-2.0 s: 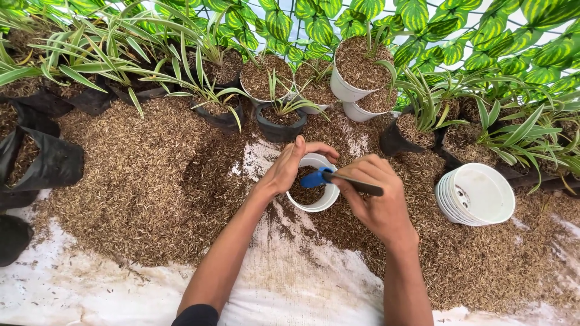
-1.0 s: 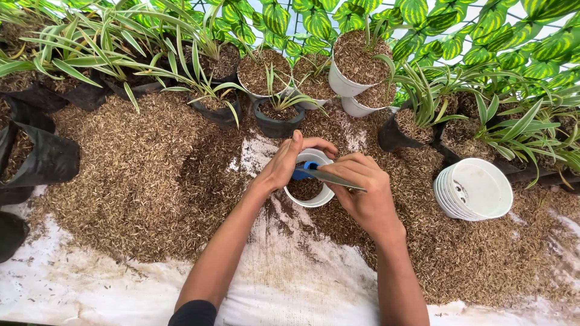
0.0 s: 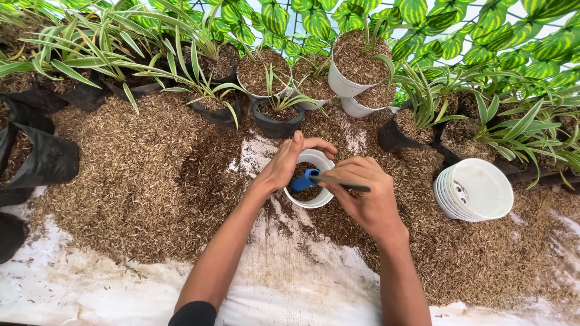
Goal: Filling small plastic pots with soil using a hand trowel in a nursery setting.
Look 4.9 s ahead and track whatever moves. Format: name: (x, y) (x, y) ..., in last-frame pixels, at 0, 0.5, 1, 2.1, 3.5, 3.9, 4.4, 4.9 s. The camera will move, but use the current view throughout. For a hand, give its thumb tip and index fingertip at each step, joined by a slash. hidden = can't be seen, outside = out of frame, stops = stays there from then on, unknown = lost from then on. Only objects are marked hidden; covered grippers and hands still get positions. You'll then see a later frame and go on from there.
hand trowel with blue handle: (324, 180) (323, 178) (330, 172) (334, 171) (336, 167) (327, 175) (332, 166) (327, 172)
right hand: (322, 182)/(322, 181) (324, 179)/(321, 176) (330, 173)/(330, 171) (334, 173)/(333, 174) (337, 169)/(339, 171) (323, 176)/(322, 176) (334, 165)/(335, 170) (325, 174)/(323, 171)

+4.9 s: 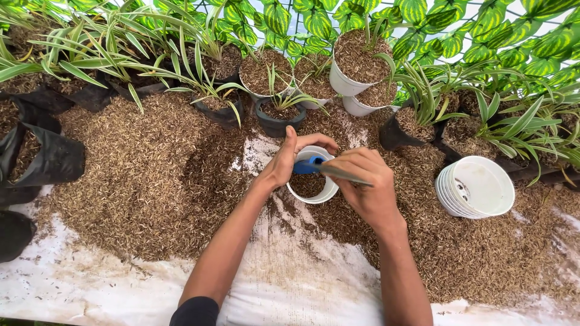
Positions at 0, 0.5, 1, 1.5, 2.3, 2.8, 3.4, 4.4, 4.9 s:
hand trowel with blue handle: (328, 169) (333, 171) (375, 140) (361, 136) (388, 161) (395, 162) (385, 162) (388, 161) (395, 163)
left hand: (289, 127)/(343, 151) (291, 125)/(338, 147) (291, 124)/(336, 147) (291, 124)/(336, 148) (292, 125)/(334, 147) (292, 124)/(334, 147) (294, 129)/(334, 147) (294, 128)/(334, 147) (294, 128)/(333, 141)
right hand: (327, 171)/(324, 168) (328, 172)/(328, 175) (379, 161)/(375, 155) (378, 161)/(381, 140) (405, 181)/(408, 165) (406, 186)/(412, 180) (408, 174)/(414, 180) (405, 169)/(411, 165) (410, 170)/(416, 172)

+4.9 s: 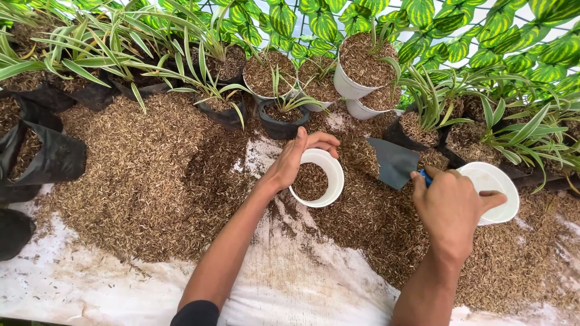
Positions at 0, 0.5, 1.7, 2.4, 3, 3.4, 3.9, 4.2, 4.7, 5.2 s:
hand trowel with blue handle: (401, 168) (392, 157) (400, 159) (431, 147) (356, 171) (356, 173) (352, 168) (341, 172) (344, 181) (347, 174)
left hand: (300, 131)/(339, 145) (303, 132)/(330, 124) (303, 130)/(337, 149) (299, 125)/(339, 140) stops
right hand: (415, 175)/(421, 178) (405, 174)/(426, 161) (415, 168)/(416, 164) (410, 156)/(413, 141) (347, 171)/(346, 168) (345, 174)/(347, 173) (344, 168)/(344, 167) (335, 174)/(333, 171) (338, 180)/(342, 182) (342, 175)/(348, 179)

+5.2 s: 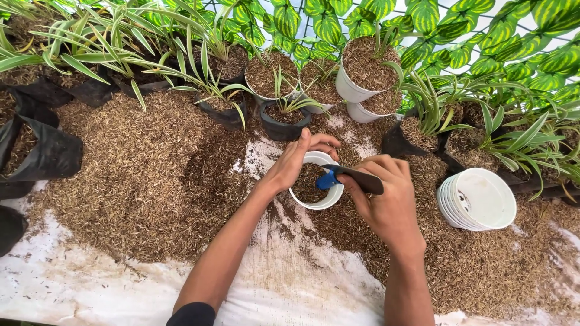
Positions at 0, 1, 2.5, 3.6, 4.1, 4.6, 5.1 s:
hand trowel with blue handle: (348, 177) (338, 178) (345, 179) (398, 154) (402, 225) (399, 195) (404, 174)
right hand: (343, 178)/(348, 182) (339, 178)/(333, 172) (337, 178)/(336, 177) (390, 169)/(379, 167) (424, 232)/(420, 226) (417, 201)/(418, 194) (425, 188)/(436, 187)

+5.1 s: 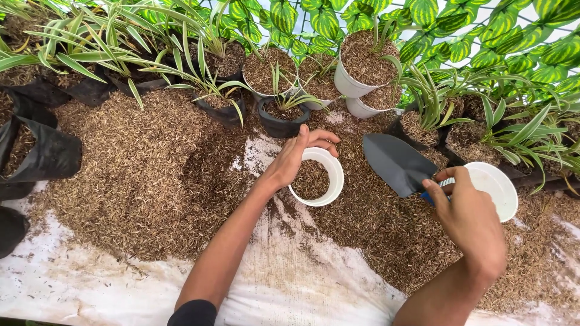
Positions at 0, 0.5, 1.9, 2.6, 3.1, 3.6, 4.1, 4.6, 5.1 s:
hand trowel with blue handle: (405, 169) (387, 166) (366, 216) (326, 240) (334, 205) (396, 174) (410, 161) (343, 206) (387, 177)
small white plastic pot: (315, 177) (317, 177) (297, 162) (292, 159) (289, 158) (312, 174) (316, 176) (283, 154) (313, 174)
left hand: (302, 128)/(338, 141) (301, 125)/(336, 139) (260, 102)/(311, 118) (250, 98)/(304, 114) (245, 98)/(301, 112) (292, 115)/(330, 132) (301, 122)/(333, 138) (229, 94)/(291, 107) (287, 111)/(332, 134)
right hand: (426, 183)/(438, 182) (398, 196)/(408, 179) (379, 243)/(374, 227) (338, 265)/(337, 247) (337, 224)/(339, 208) (411, 205)/(395, 204) (423, 187)/(436, 168) (366, 225)/(368, 220) (405, 207)/(415, 190)

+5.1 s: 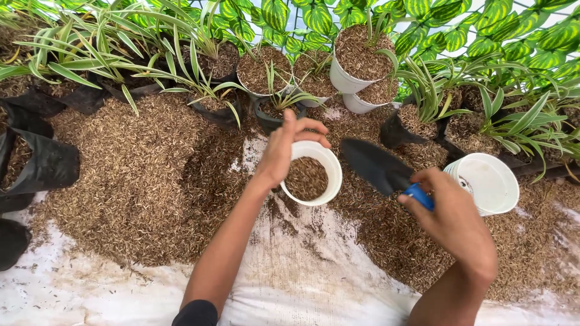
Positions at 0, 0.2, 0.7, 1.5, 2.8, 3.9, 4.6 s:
hand trowel with blue handle: (385, 172) (414, 157) (394, 149) (398, 154) (378, 158) (387, 153) (371, 162)
small white plastic pot: (310, 173) (320, 180) (319, 174) stops
left hand: (281, 110)/(328, 131) (312, 126)/(339, 148) (303, 124)/(335, 141) (299, 121)/(334, 138) (294, 128)/(320, 114) (295, 124)/(328, 126) (293, 128)/(317, 114)
right hand: (405, 201)/(414, 184) (427, 188)/(442, 172) (407, 175)/(411, 162) (409, 156)/(413, 149) (395, 161)/(405, 151) (397, 165)/(402, 153) (388, 170)/(395, 157)

